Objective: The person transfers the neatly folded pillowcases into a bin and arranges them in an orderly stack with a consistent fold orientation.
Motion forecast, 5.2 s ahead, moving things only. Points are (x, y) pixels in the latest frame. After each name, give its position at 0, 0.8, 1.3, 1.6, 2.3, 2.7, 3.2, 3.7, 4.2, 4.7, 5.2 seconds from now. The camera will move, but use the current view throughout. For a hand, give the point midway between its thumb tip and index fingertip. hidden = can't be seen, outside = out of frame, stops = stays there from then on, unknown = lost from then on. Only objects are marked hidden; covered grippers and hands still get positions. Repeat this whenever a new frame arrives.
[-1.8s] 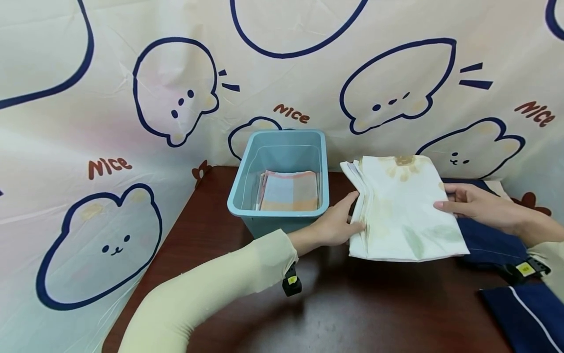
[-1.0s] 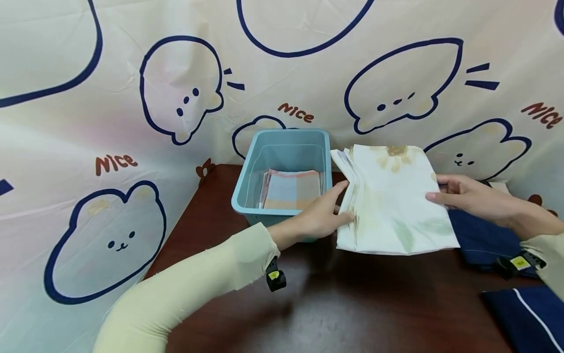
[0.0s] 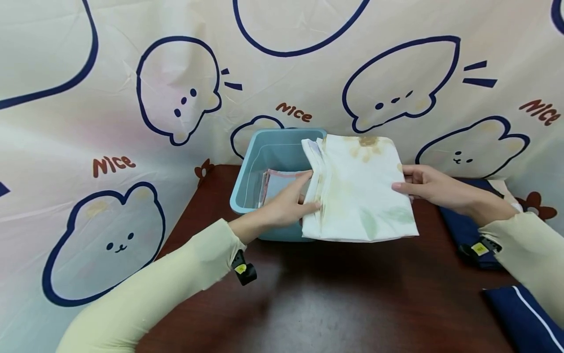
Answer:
white floral folded pillowcase: (357, 188) (335, 181) (321, 175) (312, 172) (293, 167) (289, 166) (285, 168) (286, 171) (285, 170) (286, 170) (290, 185)
left hand: (314, 185) (294, 178) (283, 170) (275, 167) (259, 161) (257, 160) (254, 163) (256, 167) (255, 166) (256, 166) (259, 175)
right hand: (382, 180) (358, 172) (347, 170) (337, 167) (317, 163) (310, 161) (304, 164) stops

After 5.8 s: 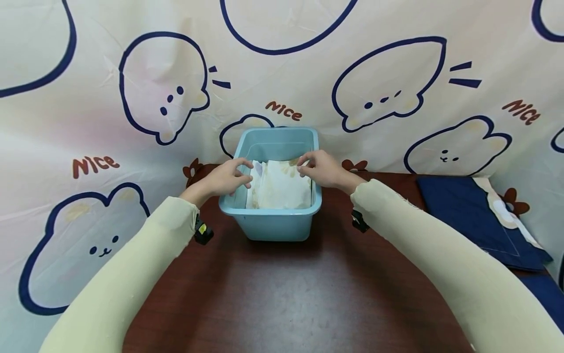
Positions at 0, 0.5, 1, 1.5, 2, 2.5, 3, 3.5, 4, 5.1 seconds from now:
left hand: (248, 173) (248, 173) (254, 174) (268, 180) (279, 187) (289, 195) (301, 205) (314, 211) (325, 217) (344, 238)
right hand: (292, 167) (292, 167) (299, 164) (304, 173) (315, 183) (332, 191) (348, 195) (359, 200) (376, 202) (407, 213)

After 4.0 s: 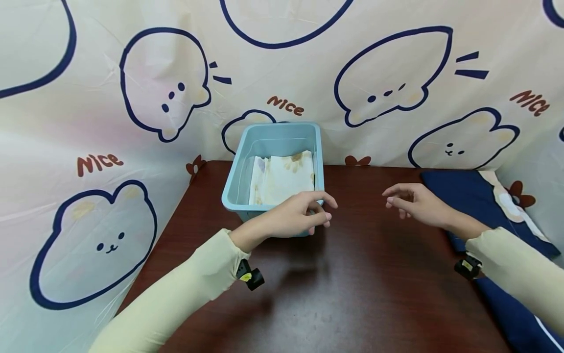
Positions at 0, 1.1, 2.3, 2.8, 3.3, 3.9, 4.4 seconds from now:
navy folded pillowcase with cartoon print: (480, 213) (480, 213) (480, 211) hidden hidden (462, 212) (443, 215)
left hand: (328, 213) (347, 234) (348, 251) (355, 251) (358, 251) stops
right hand: (379, 198) (411, 208) (446, 223) unknown

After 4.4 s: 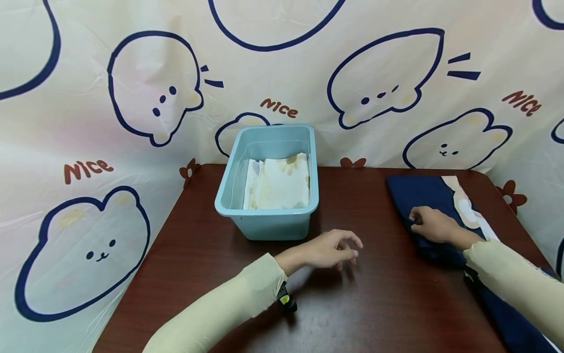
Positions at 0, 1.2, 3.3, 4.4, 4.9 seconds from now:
navy folded pillowcase with cartoon print: (437, 217) (418, 223) hidden (409, 232) (404, 235)
left hand: (355, 251) (357, 249) (374, 235) (373, 227) (363, 225)
right hand: (405, 226) (385, 235) unknown

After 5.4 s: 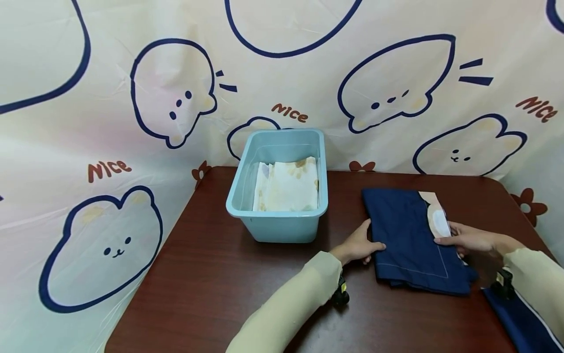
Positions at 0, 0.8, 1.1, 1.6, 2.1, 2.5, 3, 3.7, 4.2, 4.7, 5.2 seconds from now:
navy folded pillowcase with cartoon print: (414, 239) (415, 240) (415, 240) (414, 240) (411, 239) (409, 235) (410, 229) (410, 226) (408, 219) (408, 213) (405, 207)
left hand: (373, 231) (375, 231) (374, 231) (373, 232) (370, 232) (367, 227) (367, 222) (366, 216) (364, 210) (363, 204) (359, 194)
right hand: (429, 233) (430, 234) (430, 233) (428, 230) (426, 226) (425, 221) (426, 215) (430, 210) (430, 201) (431, 195) (427, 187)

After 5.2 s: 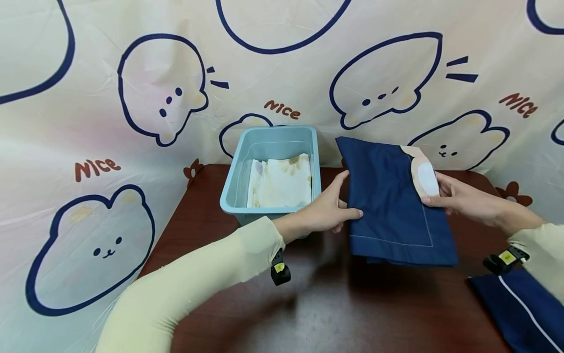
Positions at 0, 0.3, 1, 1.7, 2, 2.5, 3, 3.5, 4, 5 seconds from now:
navy folded pillowcase with cartoon print: (396, 201) (388, 197) (367, 191) (349, 185) (338, 181) (324, 177) (313, 172) (303, 170) (295, 167) (280, 162)
left hand: (351, 189) (341, 186) (319, 180) (303, 176) (294, 172) (280, 167) (270, 164) (263, 163) (255, 159) (242, 153)
right hand: (417, 181) (411, 179) (390, 173) (371, 167) (361, 163) (346, 159) (335, 156) (325, 153) (317, 150) (300, 151)

